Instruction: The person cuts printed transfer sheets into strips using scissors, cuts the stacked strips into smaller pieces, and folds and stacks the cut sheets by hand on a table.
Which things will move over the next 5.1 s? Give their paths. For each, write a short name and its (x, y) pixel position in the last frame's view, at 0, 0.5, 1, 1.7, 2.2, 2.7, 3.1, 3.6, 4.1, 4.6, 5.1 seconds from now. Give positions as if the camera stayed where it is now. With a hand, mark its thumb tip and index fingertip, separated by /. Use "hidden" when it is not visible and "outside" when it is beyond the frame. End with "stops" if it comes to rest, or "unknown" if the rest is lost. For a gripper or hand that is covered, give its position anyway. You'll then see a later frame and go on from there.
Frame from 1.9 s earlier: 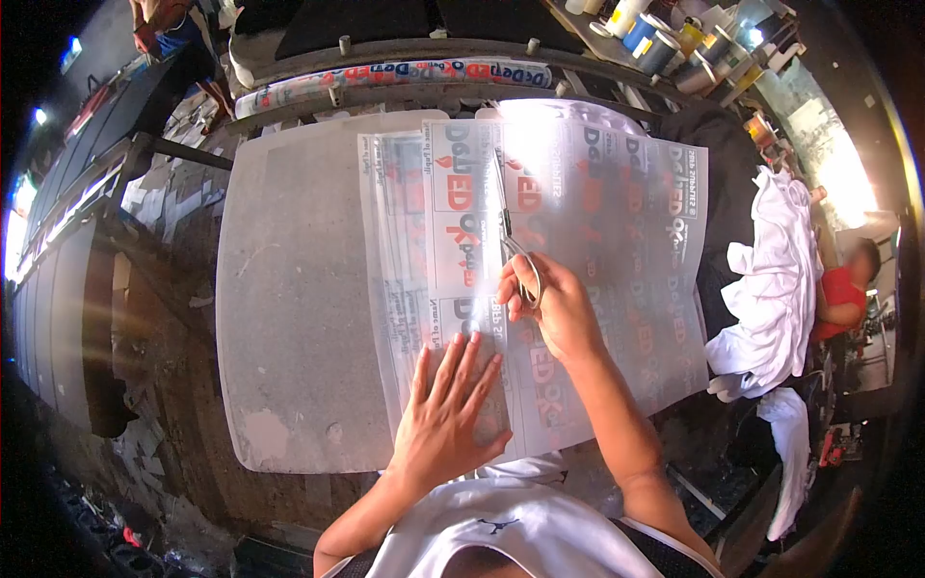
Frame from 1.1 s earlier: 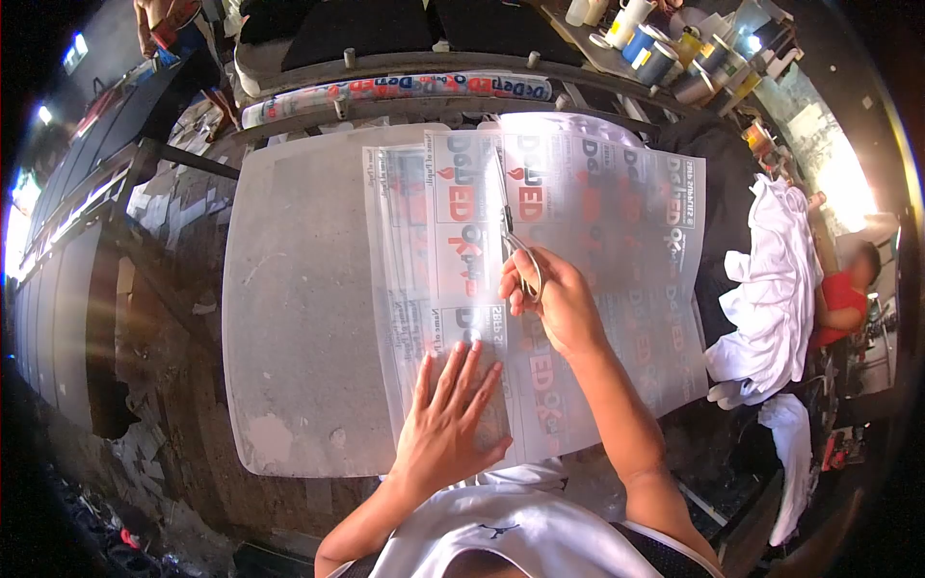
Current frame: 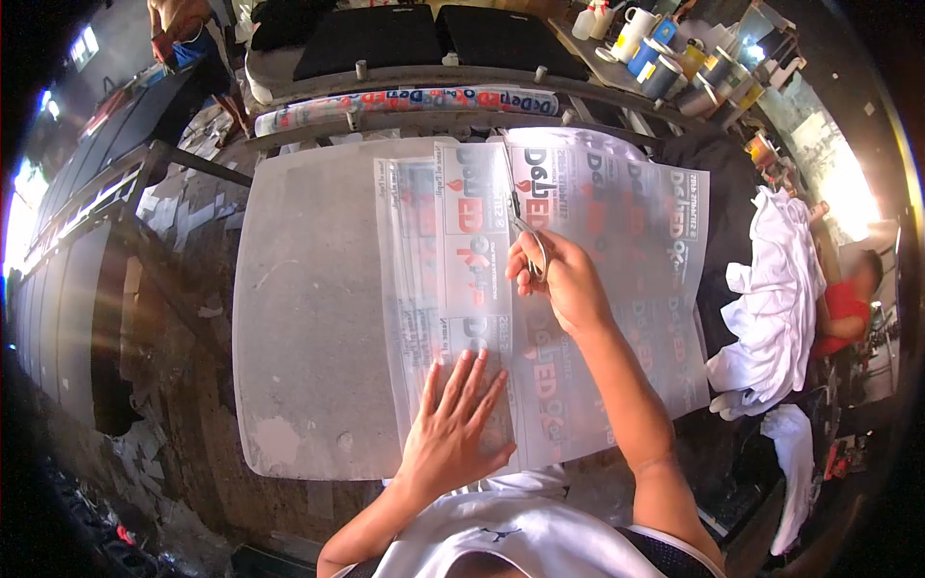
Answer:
large metal scissors: (519, 220) (636, 217) (572, 431) (561, 479) (564, 482) (564, 485) (544, 500) (499, 506) (567, 508) (551, 525) (535, 501)
large printed translucent transfer sheet: (613, 292) (613, 292) (613, 292) (613, 292) (602, 304) (587, 298) (592, 308) (584, 301) (581, 337) (578, 339) (565, 359)
left hand: (512, 446)/(503, 373) (520, 448)/(508, 379) (501, 433)/(495, 377) (524, 298)/(497, 287) (499, 284)/(488, 279) (472, 269)/(469, 273) (483, 280)/(481, 288) (465, 262)/(456, 260) (477, 352)/(472, 319) (504, 422)/(506, 380) (518, 457)/(521, 402)
right hand: (527, 232)/(517, 256) (654, 255)/(616, 266) (578, 451)/(566, 459) (572, 514)/(560, 516) (574, 518)/(562, 517) (574, 518)/(562, 520) (561, 532)/(551, 529) (515, 533)/(510, 536) (585, 539)/(574, 538) (555, 560)/(558, 554) (538, 542)/(537, 538)

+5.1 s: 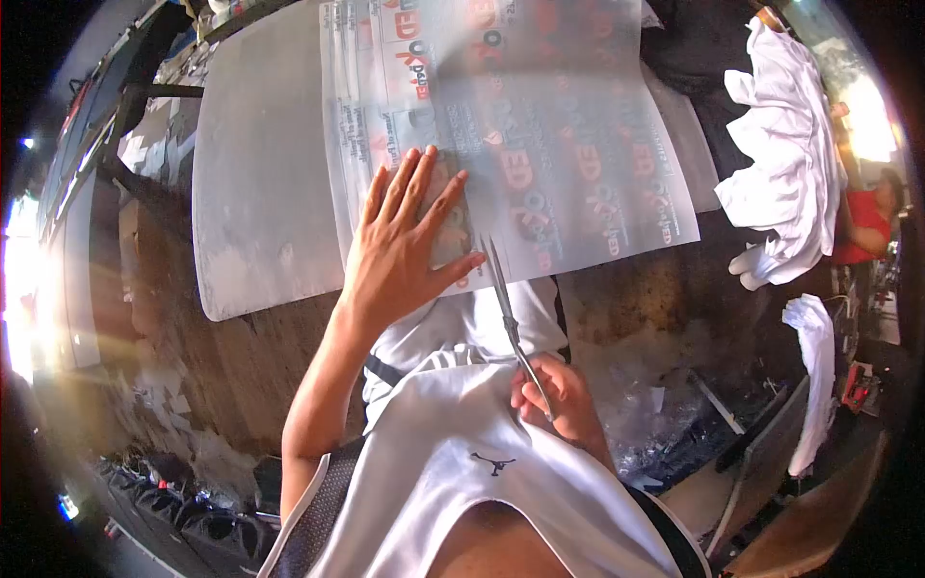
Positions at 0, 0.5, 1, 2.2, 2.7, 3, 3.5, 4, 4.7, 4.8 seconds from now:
large metal scissors: (512, 329) (510, 330) (510, 331) (510, 330) (510, 328) (510, 326) (506, 312) (499, 306) (493, 300) (493, 297)
large printed translucent transfer sheet: (517, 123) (511, 162) stops
right hand: (517, 388)/(518, 385) (516, 384)/(510, 385) (514, 386)/(515, 390) (519, 382)/(519, 390) (516, 382)/(515, 389) (517, 380)/(517, 389) (512, 368)/(509, 375) (503, 364)/(500, 369) (487, 353)/(488, 362) (489, 348)/(488, 358)

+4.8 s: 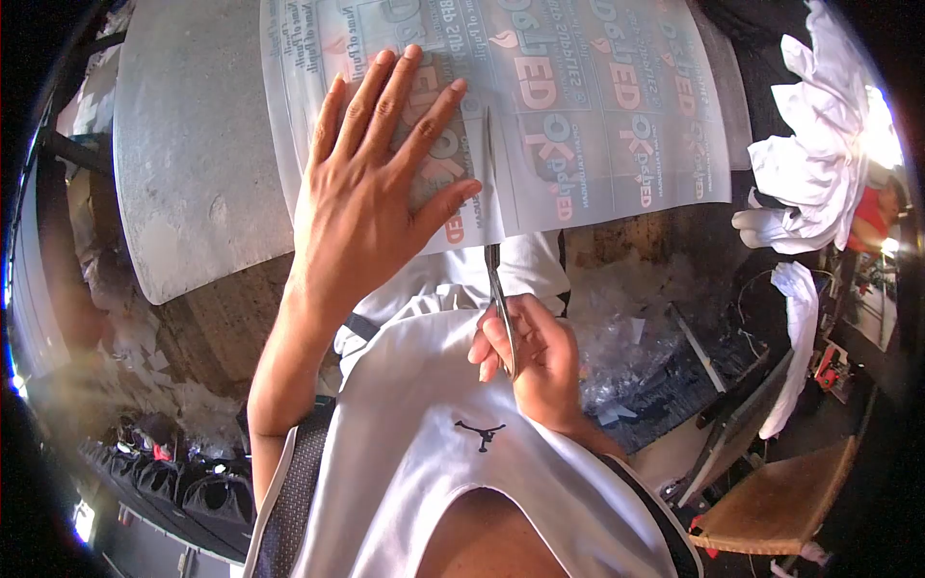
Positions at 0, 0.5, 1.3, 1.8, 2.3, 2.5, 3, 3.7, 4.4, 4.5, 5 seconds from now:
large metal scissors: (493, 253) (508, 239) (508, 214) (503, 202) (503, 191) (502, 188) (499, 178) (495, 157) (492, 128) (492, 124) (488, 101)
right hand: (488, 323)/(485, 330) (507, 308)/(504, 314) (518, 289)/(514, 296) (509, 274)/(508, 284) (512, 263)/(506, 274) (510, 260)/(503, 268) (507, 247)/(502, 262) (504, 227)/(498, 246) (505, 197)/(496, 221) (504, 190)/(498, 215) (500, 162)/(498, 191)

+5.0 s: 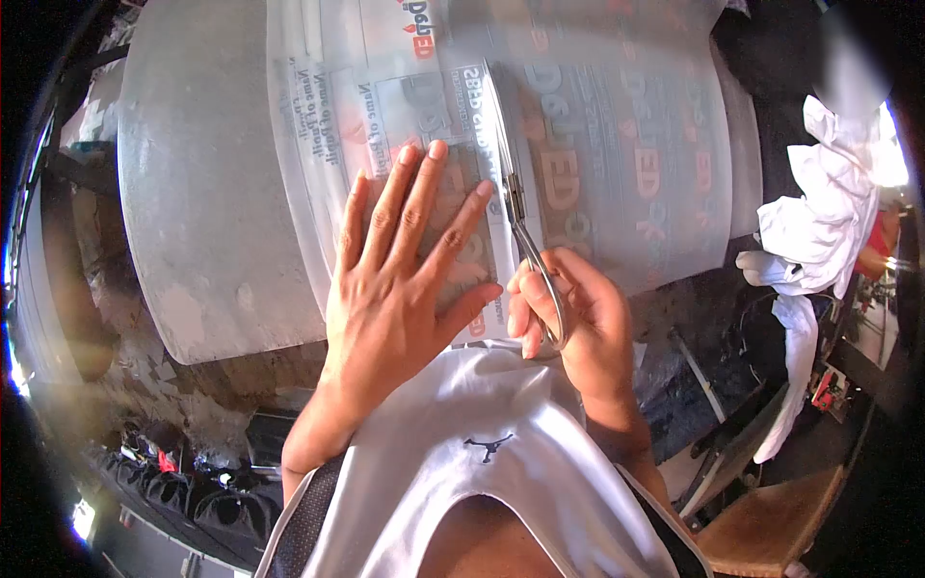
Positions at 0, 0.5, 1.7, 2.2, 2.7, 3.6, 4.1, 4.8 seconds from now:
large metal scissors: (516, 205) (508, 156) (496, 35) (495, 10) outside outside outside outside
right hand: (525, 276)/(521, 296) (528, 227)/(523, 252) (520, 104)/(507, 146) (517, 72)/(499, 110) (514, 32)/(500, 76) outside/(503, 39) outside/(497, 20) outside

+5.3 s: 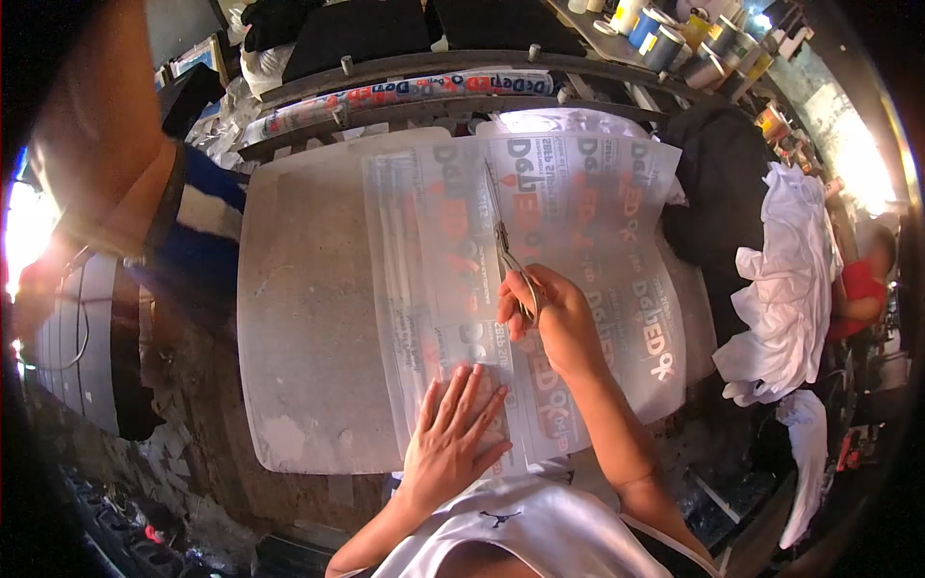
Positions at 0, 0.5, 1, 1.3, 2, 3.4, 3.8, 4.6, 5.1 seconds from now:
large metal scissors: (503, 243) (503, 233) (513, 215) (577, 181) (604, 442) (575, 485) (540, 513) (525, 482) (523, 476)
large printed translucent transfer sheet: (552, 299) (552, 299) (552, 299) (552, 299) (552, 299) (561, 379) (537, 389) (530, 396) (530, 396)
right hand: (513, 273)/(505, 295) (511, 258)/(506, 281) (514, 219)/(508, 245) (594, 213)/(568, 237) (609, 479)/(599, 484) (576, 520)/(573, 520) (548, 547)/(551, 547) (530, 519)/(529, 523) (530, 514)/(528, 521)

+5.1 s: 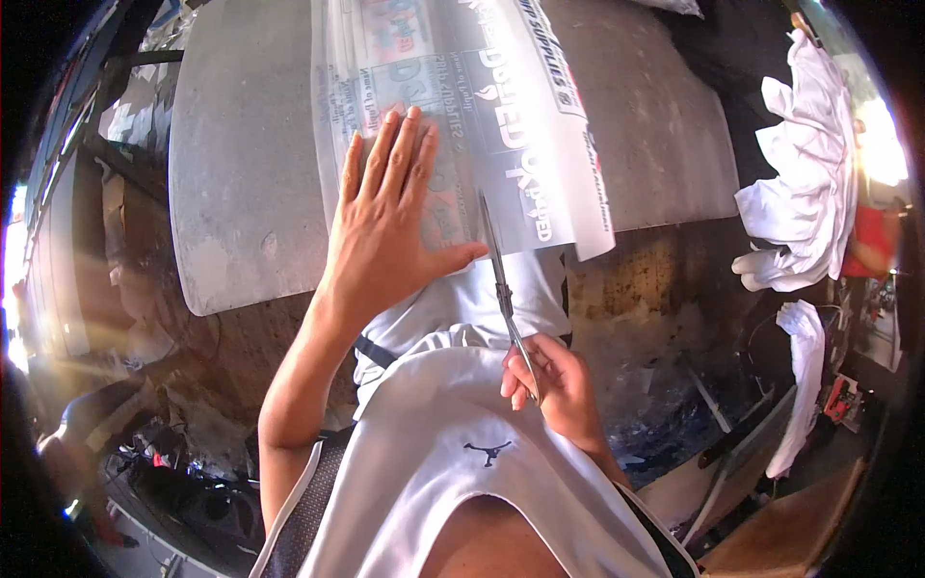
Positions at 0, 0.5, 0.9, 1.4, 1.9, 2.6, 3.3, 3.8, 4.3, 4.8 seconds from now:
large metal scissors: (504, 299) (506, 275) (502, 270) (501, 264) (506, 246) (500, 236) (492, 204) (489, 189) (484, 175) (481, 155)
large printed translucent transfer sheet: (484, 98) (484, 98) (484, 98) (444, 93) (509, 80) (503, 100) stops
right hand: (513, 358)/(511, 369) (514, 325)/(509, 339) (509, 310)/(505, 322) (508, 308)/(503, 321) (516, 301)/(510, 314) (514, 294)/(507, 310) (507, 255)/(502, 283) (501, 242)/(497, 266) (497, 225)/(489, 249) (493, 201)/(487, 229)

